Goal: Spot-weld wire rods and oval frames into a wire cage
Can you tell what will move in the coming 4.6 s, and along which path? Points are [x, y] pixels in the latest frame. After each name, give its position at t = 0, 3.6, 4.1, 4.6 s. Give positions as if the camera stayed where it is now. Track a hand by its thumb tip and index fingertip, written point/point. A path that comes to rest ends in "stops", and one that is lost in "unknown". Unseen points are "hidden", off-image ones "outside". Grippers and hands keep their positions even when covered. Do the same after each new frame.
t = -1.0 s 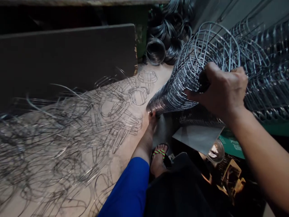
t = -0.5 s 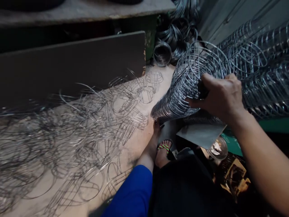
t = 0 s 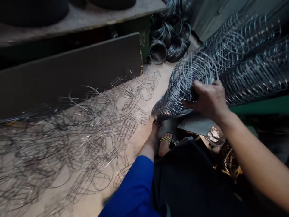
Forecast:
tall stack of nested wire baskets: [183, 90] [181, 118] [183, 119] [185, 121]
right hand: [186, 100]/[195, 92] [182, 147]/[187, 137] [234, 199]/[235, 189] [214, 201]/[212, 194]

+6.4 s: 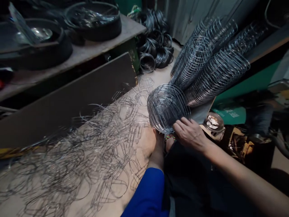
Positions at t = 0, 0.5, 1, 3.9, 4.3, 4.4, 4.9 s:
tall stack of nested wire baskets: [167, 108] [172, 115] [169, 107] hidden hidden [190, 118] [190, 118]
oval wire basket frame: hidden hidden hidden hidden hidden [276, 194] [286, 188]
right hand: [176, 129]/[177, 132] [166, 136]/[172, 138] [159, 126]/[164, 122] outside outside outside outside

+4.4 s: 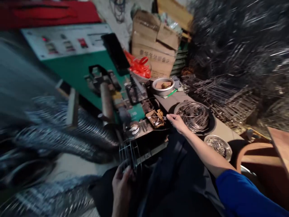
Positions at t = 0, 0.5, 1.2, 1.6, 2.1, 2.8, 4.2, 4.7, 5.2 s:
oval wire basket frame: [130, 157] [119, 156] [119, 148] [117, 144] [118, 142] [117, 140] [121, 138] [121, 144] [122, 147]
U-shaped wire rod: [157, 118] [140, 144] [133, 141] [132, 136] [132, 134] [131, 132] hidden hidden [139, 137]
U-shaped wire rod: hidden hidden hidden hidden hidden hidden hidden [188, 116] [138, 132]
left hand: [130, 168]/[127, 163] [121, 169]/[120, 164] [122, 153]/[120, 153] [120, 146]/[119, 147] [119, 142]/[119, 143] [118, 141]/[118, 141] [124, 141]/[120, 143] [124, 147]/[119, 146] [125, 157]/[121, 155]
right hand: [167, 116]/[167, 121] [148, 135]/[160, 136] [139, 132]/[151, 131] [138, 128]/[148, 127] [137, 125]/[147, 124] [135, 123]/[146, 123] [191, 126]/[189, 124] [190, 116]/[191, 118] [148, 122]/[157, 124]

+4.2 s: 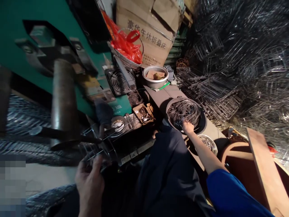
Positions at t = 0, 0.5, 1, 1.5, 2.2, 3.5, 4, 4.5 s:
oval wire basket frame: [96, 148] [96, 158] [98, 162] [93, 162] [92, 160] [107, 207] [99, 187] [97, 166]
U-shaped wire rod: hidden hidden [125, 147] [117, 149] [116, 147] [133, 181] [124, 170] [118, 152]
U-shaped wire rod: hidden [183, 117] [124, 139] [118, 138] [120, 135] [129, 177] [121, 163] [114, 147]
left hand: [100, 154]/[95, 154] [100, 164]/[93, 161] [102, 179]/[96, 172] [98, 176]/[96, 169] [97, 170]/[96, 163] [88, 216]/[89, 191] [92, 198]/[98, 180] [84, 171]/[87, 159]
right hand: [184, 126]/[182, 123] [186, 116]/[186, 119] [139, 128]/[150, 129] [130, 130]/[143, 130] [130, 126]/[142, 127] [144, 158]/[142, 152] [136, 152]/[143, 147] [126, 132]/[139, 130]

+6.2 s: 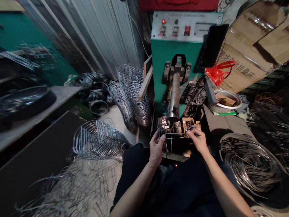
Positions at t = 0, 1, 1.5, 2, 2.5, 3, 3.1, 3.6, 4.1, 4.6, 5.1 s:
oval wire basket frame: [165, 134] [165, 131] [179, 208] [171, 205] [172, 194] [174, 190] [175, 190] [176, 191] [177, 194] [178, 191] [184, 182]
left hand: [164, 135]/[159, 128] [164, 130]/[159, 125] [153, 168]/[154, 166] [163, 154]/[165, 151] [163, 143]/[165, 142] [162, 134]/[162, 138] [161, 134]/[162, 138] [161, 132]/[162, 136] [161, 133]/[162, 138] [162, 132]/[163, 136] [158, 166]/[165, 155]
right hand: [188, 131]/[191, 137] [185, 126]/[189, 131] [189, 155]/[187, 158] [182, 155]/[178, 148] [179, 143]/[177, 141] [180, 135]/[180, 134] [180, 135]/[180, 134] [180, 133]/[178, 131] [180, 134]/[178, 133] [180, 132]/[178, 133] [206, 162]/[202, 155]

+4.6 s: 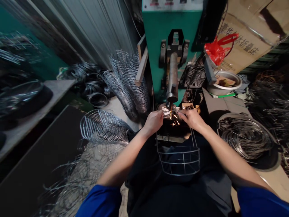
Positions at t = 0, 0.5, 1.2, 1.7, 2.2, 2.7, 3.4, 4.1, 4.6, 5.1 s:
oval wire basket frame: [179, 160] [184, 151] [166, 132] [162, 128] [156, 124] [152, 119] [152, 114] [153, 125] [161, 162] [160, 151]
small metal piece: hidden hidden hidden [200, 126] [174, 119] [170, 114] [174, 111] hidden hidden hidden
left hand: [162, 115]/[163, 118] [160, 142]/[166, 134] [170, 141]/[162, 136] [170, 140]/[160, 135] [163, 133]/[153, 129] [161, 127]/[151, 125] [159, 122]/[150, 119] [158, 141]/[153, 135] [157, 161]/[158, 169] [156, 156]/[156, 148]
right hand: [179, 113]/[177, 115] [202, 131]/[199, 126] [242, 180]/[247, 188] [207, 131]/[202, 128] [176, 123]/[172, 121] [172, 117]/[168, 117] [174, 111]/[174, 113] [241, 147]/[241, 148] [240, 184]/[242, 187] [247, 182]/[252, 186]

